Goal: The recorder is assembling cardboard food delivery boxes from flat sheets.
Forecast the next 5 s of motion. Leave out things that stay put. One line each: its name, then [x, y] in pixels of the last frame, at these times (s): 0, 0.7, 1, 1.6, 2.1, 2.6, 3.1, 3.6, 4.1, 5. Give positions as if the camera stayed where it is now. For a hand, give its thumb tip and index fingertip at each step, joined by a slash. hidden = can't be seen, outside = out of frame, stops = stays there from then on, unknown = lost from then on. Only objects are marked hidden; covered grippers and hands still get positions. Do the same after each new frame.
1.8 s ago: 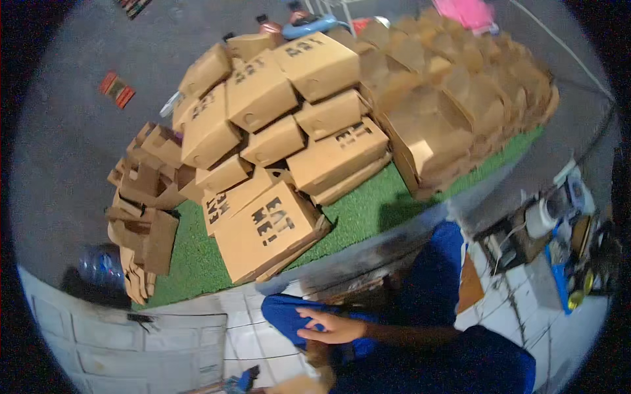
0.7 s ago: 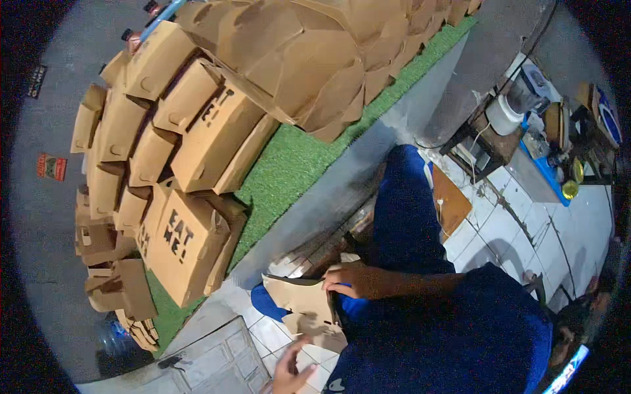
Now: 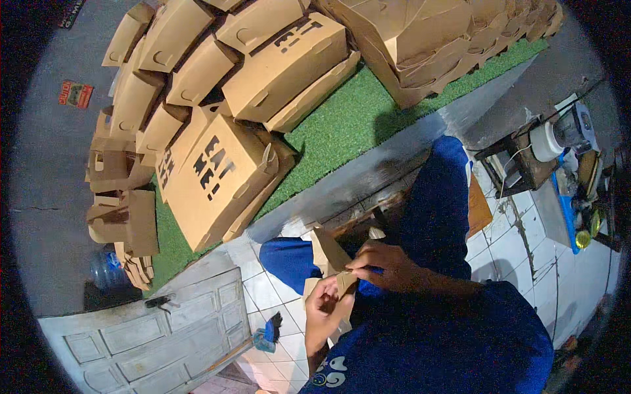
brown cardboard "EAT ME!" food box: [332, 276] [343, 268] [341, 268] [337, 271] [335, 269] [335, 272] [337, 278] [337, 278] [337, 278] [335, 285]
left hand: [347, 293]/[343, 279] [343, 283]/[334, 268] [342, 283]/[331, 263] [329, 269]/[315, 258] [327, 258]/[318, 253] [337, 268]/[336, 261] [343, 269]/[340, 269] [343, 273]/[338, 271] [346, 279]/[337, 273] [362, 324]/[366, 313]
right hand: [355, 278]/[350, 269] [362, 273]/[341, 269] [356, 280]/[340, 269] [351, 273]/[340, 262] [359, 290]/[348, 283] [354, 278]/[348, 272] [353, 273]/[356, 266] [350, 275]/[354, 263] [357, 275]/[352, 266] [367, 248]/[365, 241]

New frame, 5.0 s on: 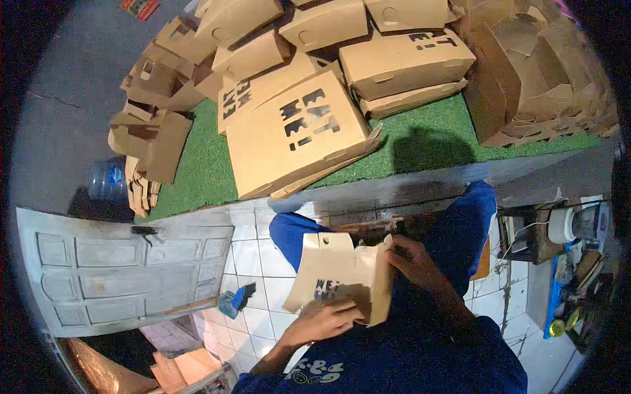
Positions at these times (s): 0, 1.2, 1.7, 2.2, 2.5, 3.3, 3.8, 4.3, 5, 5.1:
brown cardboard "EAT ME!" food box: [343, 280] [325, 262] [330, 254] [342, 248] [347, 251] [349, 257] [345, 257] [332, 253] [342, 254] [345, 260]
left hand: [353, 325]/[360, 316] [349, 289]/[353, 287] [350, 286]/[350, 277] [357, 291]/[356, 274] [362, 297]/[363, 272] [359, 287]/[360, 265] [358, 287]/[352, 260] [334, 281]/[328, 269] [296, 267]/[298, 262] [295, 268]/[296, 261]
right hand: [386, 255]/[386, 248] [363, 291]/[369, 288] [363, 288]/[366, 281] [365, 288]/[374, 249] [375, 271]/[378, 249] [373, 273]/[371, 266] [363, 295]/[363, 268] [362, 298]/[364, 263] [376, 298]/[386, 240] [383, 298]/[390, 237]

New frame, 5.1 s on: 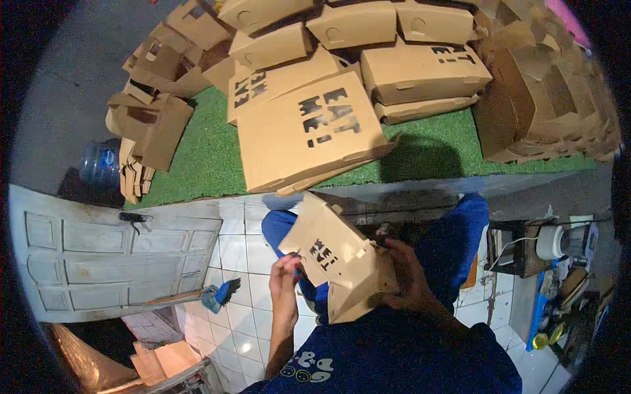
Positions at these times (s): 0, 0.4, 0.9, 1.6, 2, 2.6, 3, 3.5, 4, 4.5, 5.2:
brown cardboard "EAT ME!" food box: [340, 261] [338, 263] [367, 284] [355, 287] [358, 299] [361, 298] [336, 292] [340, 256] [339, 257] [322, 268] [317, 275]
left hand: [288, 266]/[289, 260] [304, 285]/[307, 272] [335, 280]/[336, 285] [319, 267]/[313, 245] [313, 276]/[317, 268] [337, 273]/[324, 257] [305, 264]/[283, 247] [356, 271]/[350, 259] [345, 270]/[336, 256] [356, 276]/[348, 274] [350, 279]/[343, 275]
right hand: [378, 301]/[388, 241] [384, 308]/[392, 252] [399, 271]/[401, 258] [391, 269]/[388, 253] [399, 255]/[396, 253] [365, 277]/[365, 256] [386, 268]/[389, 260] [369, 265]/[372, 252] [373, 269]/[374, 262] [369, 269]/[373, 263] [364, 279]/[368, 271]

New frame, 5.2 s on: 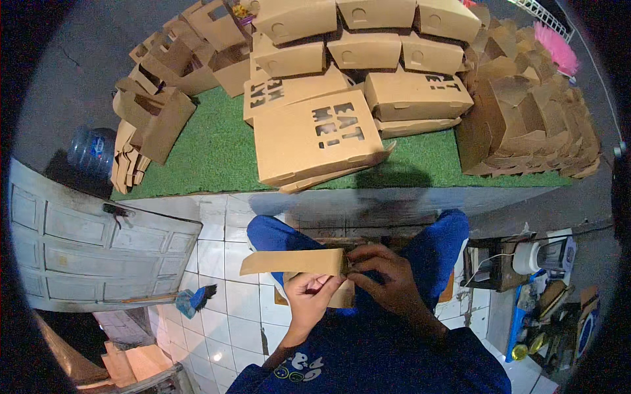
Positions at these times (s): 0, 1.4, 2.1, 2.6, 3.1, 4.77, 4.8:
brown cardboard "EAT ME!" food box: [309, 272] [315, 248] [319, 252] [266, 273] [299, 283] [326, 249] [326, 249]
left hand: [339, 278]/[333, 273] [349, 247]/[344, 237] [351, 239]/[349, 236] [306, 246]/[304, 236] [240, 300]/[228, 301] [295, 269]/[288, 268] [295, 269]/[288, 267]
right hand: [353, 276]/[357, 269] [360, 251]/[365, 238] [363, 244]/[372, 235] [313, 239]/[318, 229] [334, 231]/[339, 226] [303, 276]/[301, 264] [303, 275]/[302, 264]

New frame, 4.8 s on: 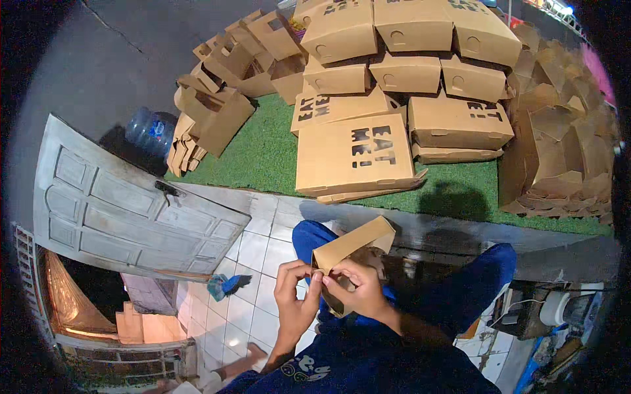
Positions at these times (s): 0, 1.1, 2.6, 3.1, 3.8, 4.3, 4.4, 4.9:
brown cardboard "EAT ME!" food box: [353, 261] [368, 257] [377, 256] [356, 269] [401, 292] [448, 234] [447, 238] [430, 233]
left hand: [319, 274]/[313, 271] [323, 289]/[322, 283] [334, 271]/[328, 263] [312, 261]/[309, 256] [285, 284]/[284, 257] [349, 259]/[332, 189] [359, 260]/[344, 188] [379, 284]/[369, 209]
right hand: [326, 282]/[328, 271] [334, 287]/[333, 274] [339, 277]/[338, 260] [326, 301]/[324, 289] [470, 330]/[498, 263] [496, 339]/[562, 285] [480, 349]/[555, 285] [436, 320]/[511, 290]

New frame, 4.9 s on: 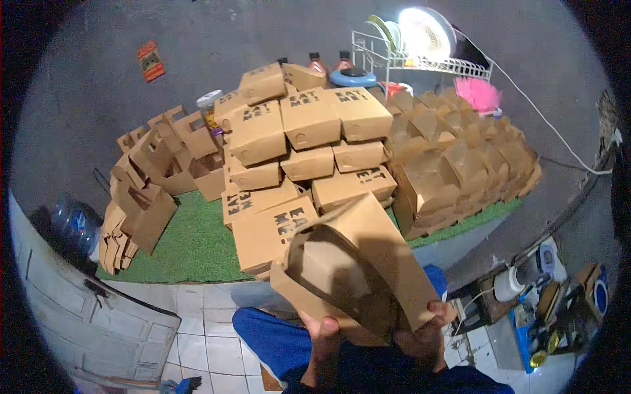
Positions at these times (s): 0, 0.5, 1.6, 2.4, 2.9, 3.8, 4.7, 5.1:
brown cardboard "EAT ME!" food box: [355, 274] [374, 262] [339, 281] [382, 321] [375, 287] [307, 45] [298, 53] [298, 53]
left hand: [332, 324]/[300, 276] [349, 308]/[293, 268] [328, 316]/[281, 273] [364, 344]/[366, 280] [339, 314]/[324, 258] [318, 323]/[322, 297] [119, 255]/[114, 253] [119, 250]/[98, 236]
right hand: [391, 330]/[437, 281] [412, 302]/[455, 264] [372, 339]/[361, 292] [378, 316]/[393, 277] [372, 334]/[382, 282] [376, 278]/[384, 240] [370, 320]/[365, 313] [353, 303]/[346, 289]

